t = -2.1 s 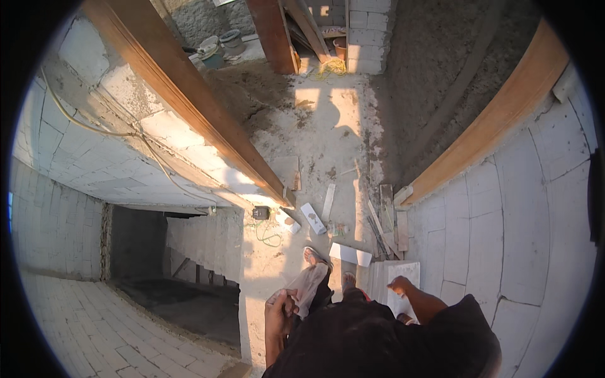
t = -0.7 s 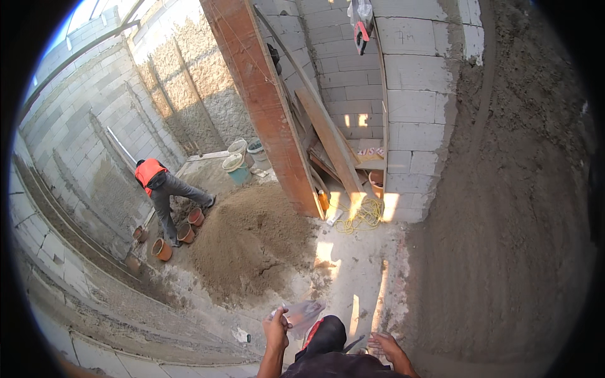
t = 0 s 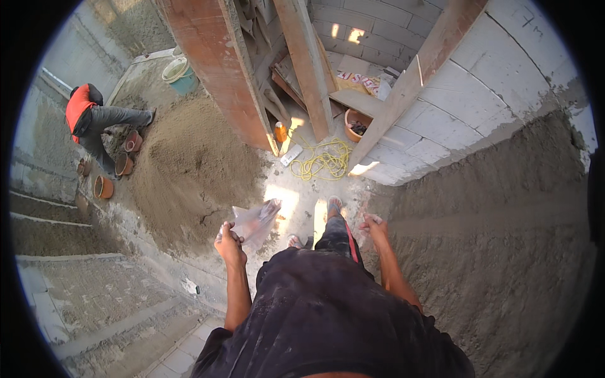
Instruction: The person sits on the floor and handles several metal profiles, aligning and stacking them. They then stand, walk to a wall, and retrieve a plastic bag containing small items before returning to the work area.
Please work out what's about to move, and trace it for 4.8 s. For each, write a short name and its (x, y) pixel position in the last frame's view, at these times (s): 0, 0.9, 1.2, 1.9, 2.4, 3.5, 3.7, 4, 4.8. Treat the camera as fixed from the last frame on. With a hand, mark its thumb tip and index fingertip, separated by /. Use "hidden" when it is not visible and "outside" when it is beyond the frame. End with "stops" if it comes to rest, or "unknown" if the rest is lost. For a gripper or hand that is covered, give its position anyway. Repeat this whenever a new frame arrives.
clear plastic bag with small items: (253, 225) (297, 242) (297, 241) (272, 256) (297, 329) outside outside outside outside
long silver metal profile: (310, 47) (296, 9) outside outside (122, 335) outside hidden hidden outside
left hand: (226, 222)/(233, 224) (274, 263)/(277, 260) (290, 268)/(292, 267) (264, 272)/(266, 269) (288, 344)/(290, 339) outside outside outside outside
right hand: (365, 216)/(363, 215) (293, 25)/(303, 17) (301, 28)/(311, 20) (302, 88)/(319, 70) (247, 242)/(239, 229) outside outside outside outside

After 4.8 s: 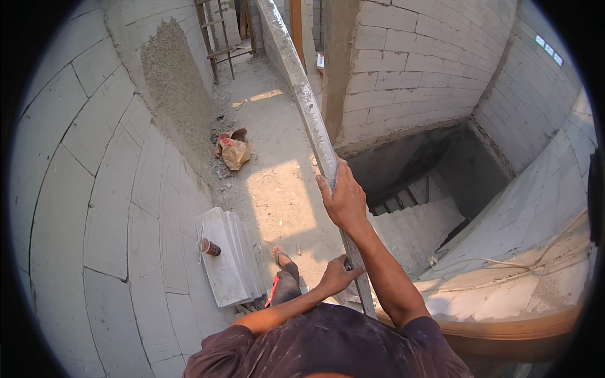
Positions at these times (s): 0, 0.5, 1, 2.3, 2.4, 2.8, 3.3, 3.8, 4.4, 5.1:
clear plastic bag with small items: (293, 222) (269, 130) (254, 90) (239, 55) (239, 53) (241, 43) (246, 37) (240, 32) (233, 34) (226, 25)
long silver metal profile: (317, 132) (300, 128) (261, 83) (241, 40) (242, 41) (250, 41) (252, 33) (243, 26) (234, 19) (229, 4)
left hand: (365, 268)/(354, 263) (301, 117)/(299, 124) (260, 68)/(260, 75) (244, 39)/(245, 46) (242, 37)/(244, 44) (239, 36)/(244, 37) (241, 37)/(247, 34) (239, 30)/(241, 30) (234, 28)/(232, 28) (233, 9)/(230, 10)
right hand: (321, 177)/(337, 160) (340, 130)/(354, 122) (298, 148)/(309, 146) (258, 81)/(265, 78) (258, 78)/(264, 75) (256, 55)/(261, 54) (255, 35)/(254, 40) (246, 28)/(245, 31) (236, 20)/(234, 24) (234, 16)/(239, 14)

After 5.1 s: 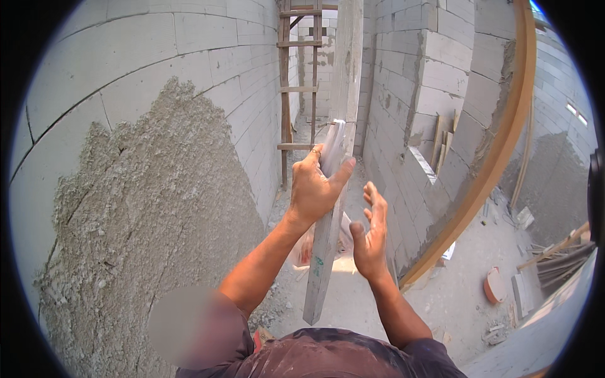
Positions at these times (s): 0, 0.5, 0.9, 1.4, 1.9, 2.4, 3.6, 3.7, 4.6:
clear plastic bag with small items: (307, 244) (343, 171) (350, 105) outside outside hidden hidden hidden hidden
long silver metal profile: (344, 113) (368, 30) outside hidden outside hidden hidden hidden hidden
left hand: (356, 162)/(341, 148) (384, 75)/(353, 69) (413, 2)/(366, 4) outside (321, 106)/(268, 82) (332, 301)/(312, 294) outside outside unknown
right hand: (352, 220)/(372, 185) (349, 239)/(371, 219) (365, 208)/(383, 191) (400, 151)/(404, 139) (435, 86)/(421, 88) (511, 24)/(490, 29) outside outside unknown

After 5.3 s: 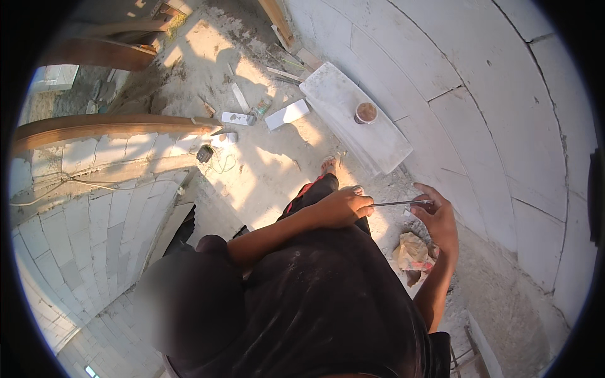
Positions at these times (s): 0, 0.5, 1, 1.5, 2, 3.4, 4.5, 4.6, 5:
sealed plastic cup of brown drink: (365, 113) (365, 113) (365, 113) (365, 113) (365, 113) (222, 90) (160, 102) (163, 105) (177, 135)
black drinking straw: (395, 203) (441, 258) (368, 204) (357, 84) (340, 122) (153, 9) (88, 43) (118, 88) (142, 97)
clear straw wrapper: (395, 203) (435, 259) (356, 211) (249, 157) hidden hidden hidden hidden hidden
left hand: (372, 213)/(367, 209) (418, 238)/(410, 234) (365, 201)/(365, 204) (260, 163)/(238, 141) (346, 145)/(341, 109) (251, 90)/(196, 88) (183, 95)/(143, 107) (188, 98)/(143, 112) (198, 118)/(154, 145)
right hand: (414, 203)/(413, 196) (430, 223)/(422, 222) (390, 172)/(383, 173) (426, 90)/(429, 84) (368, 168)/(374, 159) (200, 48)/(209, 40) (111, 62)/(120, 56) (143, 84)/(150, 79) (157, 101)/(163, 99)

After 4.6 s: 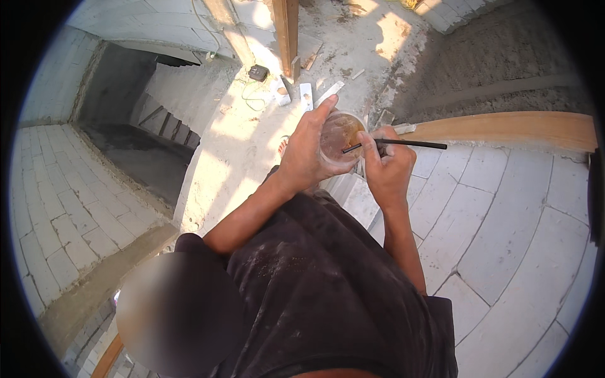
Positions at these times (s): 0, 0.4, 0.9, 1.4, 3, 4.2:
sealed plastic cup of brown drink: (342, 139) (308, 173) (230, 217) (195, 289) (203, 376) outside
black drinking straw: (394, 142) (375, 163) (208, 166) (179, 294) (201, 373) outside
left hand: (350, 161)/(330, 97) (328, 187)/(285, 138) (253, 219)/(190, 192) (200, 274)/(182, 285) (200, 373)/outside outside
right hand: (382, 138)/(387, 147) (354, 161)/(355, 163) (208, 179)/(212, 172) (188, 299)/(178, 296) unknown

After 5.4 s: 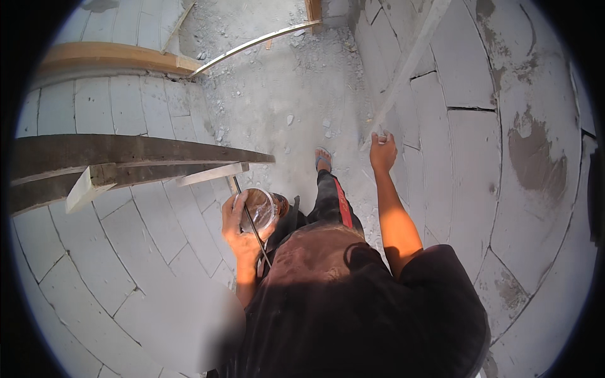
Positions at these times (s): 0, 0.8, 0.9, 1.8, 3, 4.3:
long silver metal profile: (408, 68) outside hidden outside stops
sealed plastic cup of brown drink: (258, 210) (230, 32) (220, 5) outside outside (353, 25)
black drinking straw: (251, 223) (226, 40) (216, 14) outside outside (437, 12)
left hand: (276, 214)/(247, 190) (248, 37)/(225, 18) (238, 10)/outside outside outside (321, 37)/(412, 31)
right hand: (373, 135)/(390, 133) (432, 32)/(452, 40) (435, 9)/(455, 17) outside outside outside

